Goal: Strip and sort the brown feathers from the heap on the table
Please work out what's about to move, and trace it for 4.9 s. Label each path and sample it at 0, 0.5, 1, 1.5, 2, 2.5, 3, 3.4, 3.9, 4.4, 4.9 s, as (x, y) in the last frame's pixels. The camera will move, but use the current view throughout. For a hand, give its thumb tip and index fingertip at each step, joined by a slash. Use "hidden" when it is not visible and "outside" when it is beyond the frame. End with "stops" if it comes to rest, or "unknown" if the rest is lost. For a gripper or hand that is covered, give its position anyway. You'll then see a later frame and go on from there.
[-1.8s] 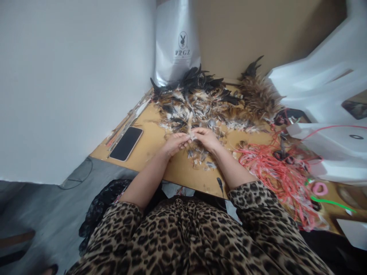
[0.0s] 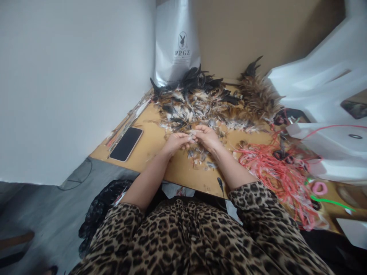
small bunch of brown feathers: (190, 133) (189, 131) (191, 132) (189, 132) (190, 134) (189, 135) (187, 128) (191, 131) (188, 129) (179, 125) (177, 124)
left hand: (192, 138)/(193, 139) (190, 137)/(189, 138) (192, 138)/(191, 139) (191, 138)/(190, 139) (191, 140)/(191, 140) (190, 140)/(190, 142) (189, 134)/(189, 137) (192, 138)/(192, 140) (190, 136)/(190, 138) (183, 130)/(182, 134) (181, 129)/(182, 133)
right hand: (192, 133)/(195, 130) (198, 128)/(199, 127) (192, 135)/(194, 137) (193, 133)/(194, 135) (193, 133)/(192, 135) (193, 136)/(192, 135) (195, 130)/(196, 131) (192, 134)/(193, 135) (192, 132)/(193, 135) (190, 146)/(192, 148) (197, 140)/(197, 142)

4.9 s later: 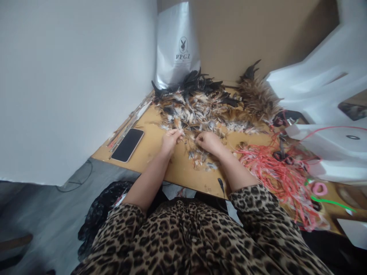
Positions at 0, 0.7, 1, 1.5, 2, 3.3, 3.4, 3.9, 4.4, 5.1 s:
small bunch of brown feathers: (178, 125) (184, 128) (189, 132) (189, 131) (191, 131) (187, 129) (187, 128) (187, 130) (191, 131) (191, 131)
small brown feather: (194, 137) (194, 130) hidden hidden hidden hidden hidden hidden hidden hidden
left hand: (182, 130)/(183, 134) (187, 134)/(187, 135) (190, 138)/(192, 138) (191, 138)/(191, 139) (193, 138)/(192, 140) (189, 135)/(189, 137) (190, 136)/(190, 137) (189, 137)/(188, 138) (193, 138)/(192, 140) (194, 139)/(193, 141)
right hand: (198, 141)/(197, 143) (197, 133)/(197, 135) (193, 133)/(193, 134) (192, 132)/(192, 134) (192, 134)/(193, 136) (195, 134)/(198, 135) (194, 134)/(196, 135) (194, 135)/(193, 135) (193, 134)/(194, 135) (191, 135)/(194, 138)

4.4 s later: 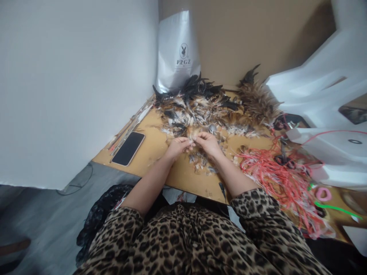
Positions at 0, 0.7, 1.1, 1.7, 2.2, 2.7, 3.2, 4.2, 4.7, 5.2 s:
small bunch of brown feathers: (192, 134) (192, 135) (187, 131) (187, 131) (191, 135) (191, 134) (192, 135) (182, 129) stops
dark brown feather: hidden hidden hidden hidden hidden hidden hidden hidden (195, 142) (194, 134)
left hand: (193, 142)/(193, 143) (194, 143)/(194, 144) (189, 138)/(189, 139) (190, 138)/(189, 139) (193, 143)/(194, 143) (191, 142)/(191, 142) (194, 142)/(194, 144) (185, 135)/(183, 136) stops
right hand: (193, 137)/(195, 139) (192, 139)/(195, 142) (200, 141)/(200, 143) (200, 139)/(200, 140) (195, 135)/(197, 137) (194, 139)/(195, 141) (194, 138)/(196, 140) unknown

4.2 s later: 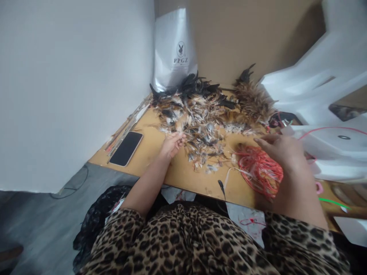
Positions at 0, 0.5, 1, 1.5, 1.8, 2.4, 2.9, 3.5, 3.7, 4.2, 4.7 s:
small bunch of brown feathers: (181, 128) (180, 128) (182, 129) (187, 131) (189, 131) (189, 131) (187, 129) (186, 129) (186, 130) (188, 134) (186, 130)
dark brown feather: hidden (194, 140) (193, 132) (192, 132) hidden hidden hidden hidden hidden hidden hidden
dark brown feather: hidden hidden hidden hidden hidden hidden hidden (203, 139) (199, 134) (193, 132) hidden
left hand: (184, 134)/(182, 135) (183, 134)/(182, 134) (184, 135)/(184, 135) (188, 139)/(189, 139) (188, 139)/(189, 139) (192, 140)/(192, 141) (190, 138)/(189, 140) (189, 138)/(188, 140) (188, 138)/(188, 139) (190, 142)/(191, 140) (189, 138)/(189, 138)

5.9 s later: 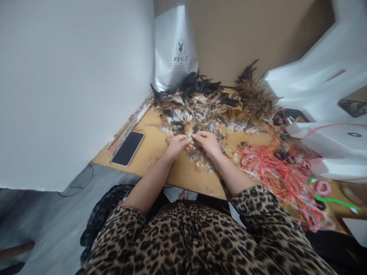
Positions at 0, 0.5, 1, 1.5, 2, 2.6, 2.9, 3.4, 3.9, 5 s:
small bunch of brown feathers: (189, 131) (190, 130) (183, 128) (179, 127) (180, 127) (179, 127) (180, 127) (181, 127) (186, 130) (187, 132)
dark brown feather: hidden hidden hidden hidden hidden hidden hidden (193, 138) (192, 130) hidden
left hand: (193, 139)/(192, 141) (193, 140)/(192, 142) (188, 135)/(187, 138) (185, 134)/(184, 136) (186, 134)/(185, 136) (185, 134)/(185, 135) (186, 134)/(185, 136) (186, 134)/(186, 136) (189, 138)/(190, 137) (190, 139)/(190, 140)
right hand: (193, 135)/(195, 138) (193, 135)/(194, 137) (206, 137)/(206, 138) (208, 136)/(207, 133) (199, 140)/(199, 142) (199, 136)/(198, 138) (193, 143)/(195, 143) (196, 140)/(195, 142) (196, 134)/(197, 136) (194, 140)/(195, 138)

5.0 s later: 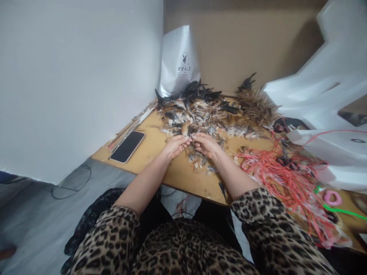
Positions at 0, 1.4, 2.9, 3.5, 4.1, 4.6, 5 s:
small bunch of brown feathers: (186, 131) (186, 130) (186, 130) (188, 132) (181, 121) (181, 124) (185, 127)
grey-brown feather: hidden hidden hidden hidden (194, 138) (191, 134) (191, 129)
left hand: (189, 138)/(189, 139) (188, 137)/(187, 138) (191, 139)/(190, 140) (191, 138)/(191, 138) (185, 126)/(185, 127) (186, 129)/(187, 131) (189, 133)/(190, 134)
right hand: (193, 138)/(194, 137) (190, 137)/(191, 138) (202, 130)/(202, 131) (191, 140)/(193, 138) (197, 139)/(200, 142) (194, 136)/(195, 138) (194, 130)/(195, 131)

